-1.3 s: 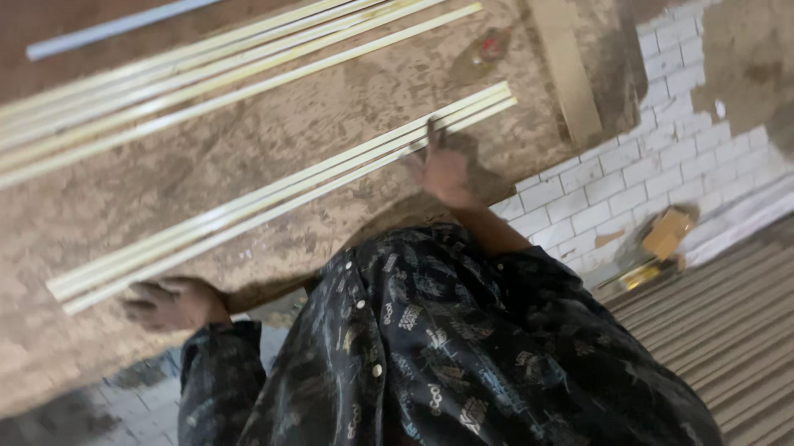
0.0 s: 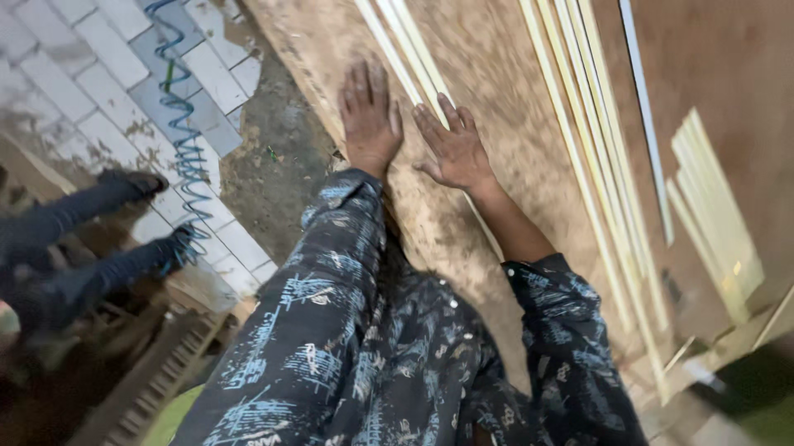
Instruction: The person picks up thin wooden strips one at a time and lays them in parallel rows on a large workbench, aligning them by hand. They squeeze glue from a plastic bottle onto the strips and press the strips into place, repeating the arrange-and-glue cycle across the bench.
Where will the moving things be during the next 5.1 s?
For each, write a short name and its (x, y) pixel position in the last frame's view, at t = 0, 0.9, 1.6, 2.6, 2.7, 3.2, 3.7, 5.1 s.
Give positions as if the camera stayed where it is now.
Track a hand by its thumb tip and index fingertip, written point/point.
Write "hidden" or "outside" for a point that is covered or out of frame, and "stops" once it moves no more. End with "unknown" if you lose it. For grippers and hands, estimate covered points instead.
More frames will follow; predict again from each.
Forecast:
bunch of three pale wooden strips: (447, 134) (481, 166) (463, 157) (470, 174) stops
left hand: (396, 97)/(378, 52) (392, 98)/(376, 44) (390, 101)/(377, 48) (495, 259)/(548, 208) (499, 264)/(554, 218) (523, 258)/(561, 233) (543, 271)/(614, 289) (540, 280)/(612, 298)
right hand: (417, 167)/(418, 115) (368, 38)/outside (376, 42)/(359, 6) (556, 304)/(580, 231) (555, 316)/(588, 247) (521, 254)/(555, 213) (578, 304)/(606, 260) (590, 323)/(606, 276)

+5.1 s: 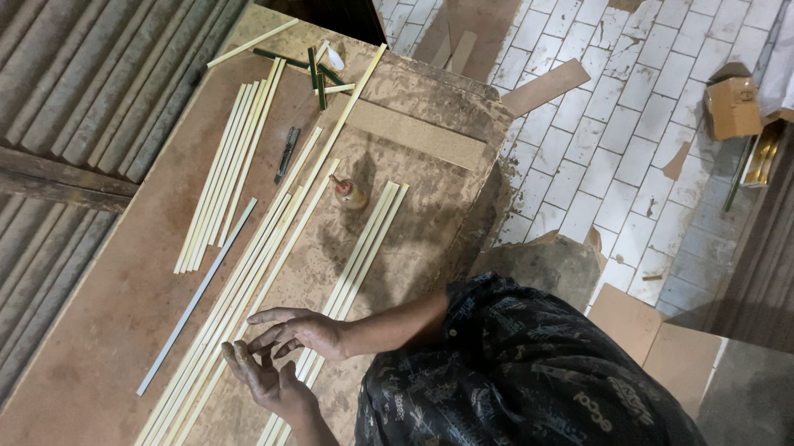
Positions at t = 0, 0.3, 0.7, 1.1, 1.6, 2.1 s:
right hand: (277, 331)/(249, 322) (277, 333)/(250, 323) (275, 336)/(253, 324) (274, 331)/(253, 324) (279, 327)/(258, 323) (320, 307)/(294, 288)

